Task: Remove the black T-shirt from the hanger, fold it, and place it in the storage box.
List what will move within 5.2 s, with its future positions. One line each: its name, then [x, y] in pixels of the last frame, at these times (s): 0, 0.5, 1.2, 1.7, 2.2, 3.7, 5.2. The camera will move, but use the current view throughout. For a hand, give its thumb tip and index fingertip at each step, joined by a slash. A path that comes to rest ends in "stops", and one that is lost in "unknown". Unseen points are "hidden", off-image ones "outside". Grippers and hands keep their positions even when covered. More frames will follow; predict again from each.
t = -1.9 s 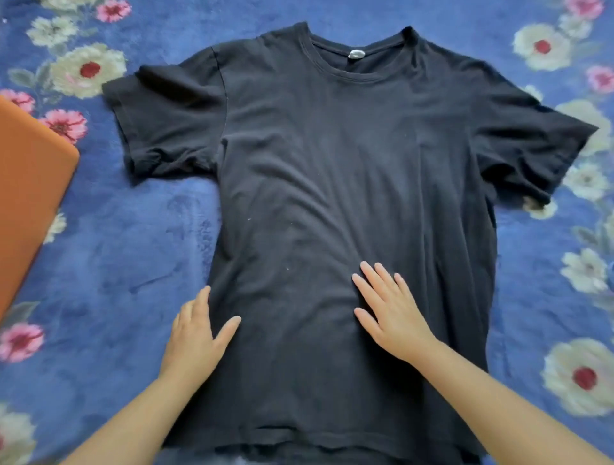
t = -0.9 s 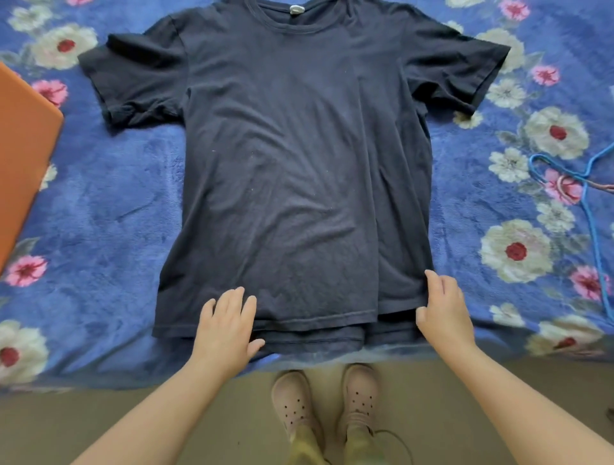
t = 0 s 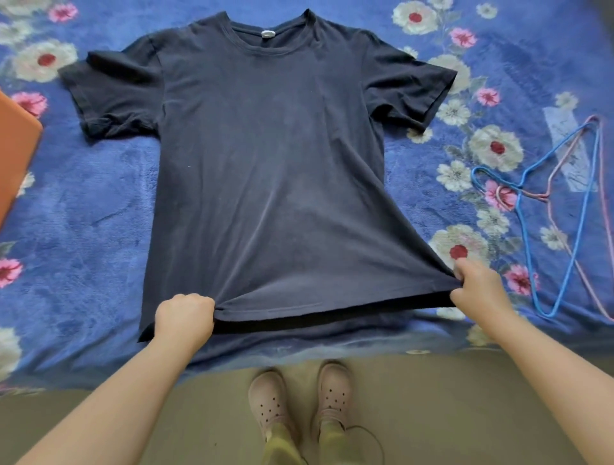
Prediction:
black T-shirt: [278, 177] [285, 183] [284, 182] [280, 192] [278, 190] [284, 114] [278, 136]
left hand: [199, 305]/[203, 307] [189, 327]/[204, 325] [130, 341]/[146, 330] [115, 355]/[131, 348] [151, 314]/[162, 313] [255, 102]/[259, 107] [301, 96]/[304, 90]
right hand: [465, 290]/[464, 285] [451, 312]/[435, 315] [458, 331]/[434, 311] [433, 334]/[420, 335] [387, 296]/[388, 300] [349, 82]/[339, 88] [368, 37]/[363, 46]

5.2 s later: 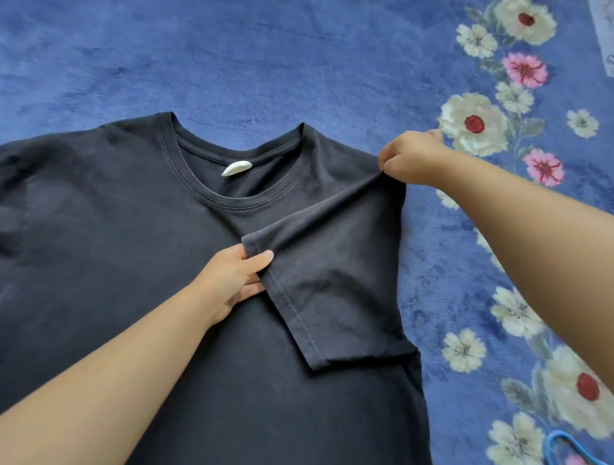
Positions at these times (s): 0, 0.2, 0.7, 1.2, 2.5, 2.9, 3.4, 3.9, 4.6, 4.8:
black T-shirt: [230, 307] [235, 307] [240, 313] [236, 342] [222, 322] [85, 349] [210, 340] [195, 331] [190, 336] [212, 331]
left hand: [274, 251]/[280, 243] [278, 247]/[282, 243] [266, 234]/[275, 242] [296, 273]/[295, 268] outside outside [41, 362]/[8, 315] outside/[34, 347] outside/[8, 356] outside/[5, 342]
right hand: [399, 158]/[390, 173] [384, 168]/[381, 174] [349, 271]/[355, 243] [347, 299]/[355, 257] [62, 331]/[104, 280] [119, 247]/[117, 225] [146, 256]/[177, 215] [124, 209]/[143, 182] [70, 136]/[101, 110] [138, 212]/[155, 197]

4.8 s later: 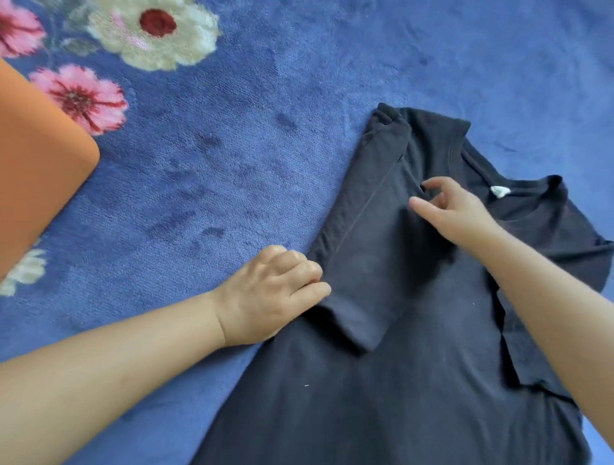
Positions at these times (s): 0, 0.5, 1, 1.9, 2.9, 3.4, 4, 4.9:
black T-shirt: [422, 321] [426, 320] [396, 365] [396, 365] [412, 339] [419, 314] [389, 285] [369, 278]
left hand: [301, 281]/[320, 282] [319, 308]/[318, 313] [318, 353]/[326, 351] outside outside [369, 328]/[386, 344] [384, 154]/[368, 154] [412, 111]/[401, 113]
right hand: [410, 198]/[415, 187] [444, 257]/[445, 259] [409, 300]/[422, 265] outside outside outside outside/[607, 267] [542, 195]/[540, 198]

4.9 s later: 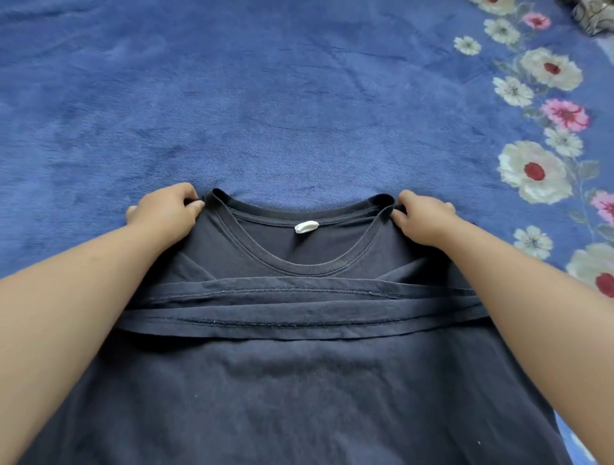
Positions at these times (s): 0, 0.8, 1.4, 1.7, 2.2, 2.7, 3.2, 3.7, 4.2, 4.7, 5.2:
black T-shirt: [305, 350] [303, 360] [309, 347] [301, 336] [288, 315] [301, 297] [302, 293] [327, 296] [337, 305] [335, 296] [334, 307]
left hand: [199, 195]/[195, 200] [126, 321]/[151, 267] [81, 211]/[88, 200] [144, 239]/[123, 198] [214, 318]/[196, 275] [204, 455]/[183, 398] outside/[144, 442] outside outside outside outside
right hand: [391, 204]/[398, 203] [481, 308]/[451, 268] [577, 198]/[547, 197] [477, 244]/[487, 209] [487, 339]/[501, 330] [578, 460]/outside outside/[574, 444] outside outside/[356, 450] outside/[352, 435] outside/[350, 434]

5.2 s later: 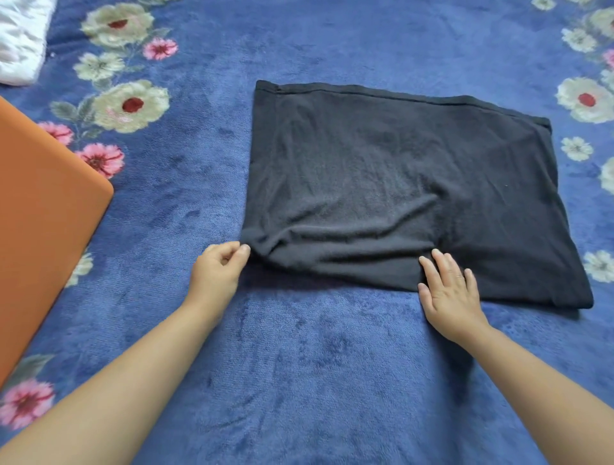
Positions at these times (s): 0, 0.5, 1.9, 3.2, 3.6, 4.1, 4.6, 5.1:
black T-shirt: [408, 194] [409, 195] [391, 208] [388, 197] [419, 172] [323, 180] [327, 184] [325, 187]
left hand: [244, 244]/[250, 257] [224, 261]/[228, 280] [257, 107]/[258, 111] [434, 189]/[417, 162] [318, 145]/[304, 137] [237, 175]/[236, 189] [272, 206]/[259, 214] [229, 201]/[242, 170]
right hand: [423, 287]/[421, 253] [423, 285]/[420, 255] [368, 172]/[355, 154] [521, 200]/[513, 197] [493, 118]/[487, 102] [338, 186]/[324, 183] [382, 204]/[385, 212] [419, 219]/[383, 189]

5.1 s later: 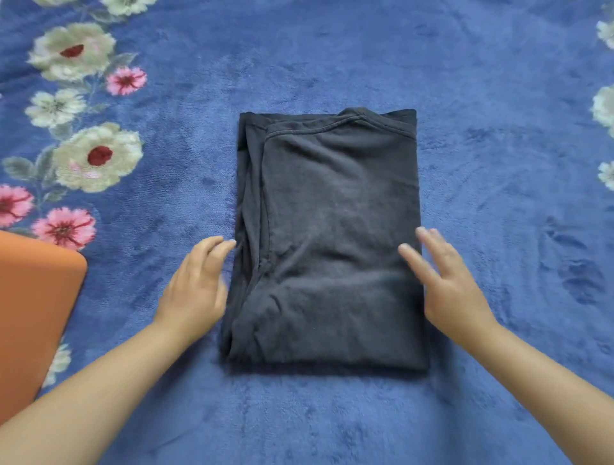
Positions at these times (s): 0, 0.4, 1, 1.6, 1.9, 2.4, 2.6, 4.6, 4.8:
black T-shirt: [329, 240] [327, 236] [338, 320] [348, 383] [350, 383] [356, 343] [347, 299] [361, 335] [355, 311]
left hand: [220, 274]/[233, 232] [238, 275]/[309, 269] [226, 388]/[323, 373] [239, 464]/[316, 433] [268, 445]/[331, 439] [277, 372]/[288, 362] [285, 308]/[278, 295] [304, 369]/[299, 334] [319, 350]/[303, 320]
right hand: [439, 278]/[397, 245] [404, 293]/[360, 281] [454, 406]/[385, 380] [476, 464]/[409, 432] [448, 442]/[394, 427] [446, 388]/[451, 388] [427, 300]/[425, 301] [508, 399]/[448, 337] [444, 258]/[433, 253]

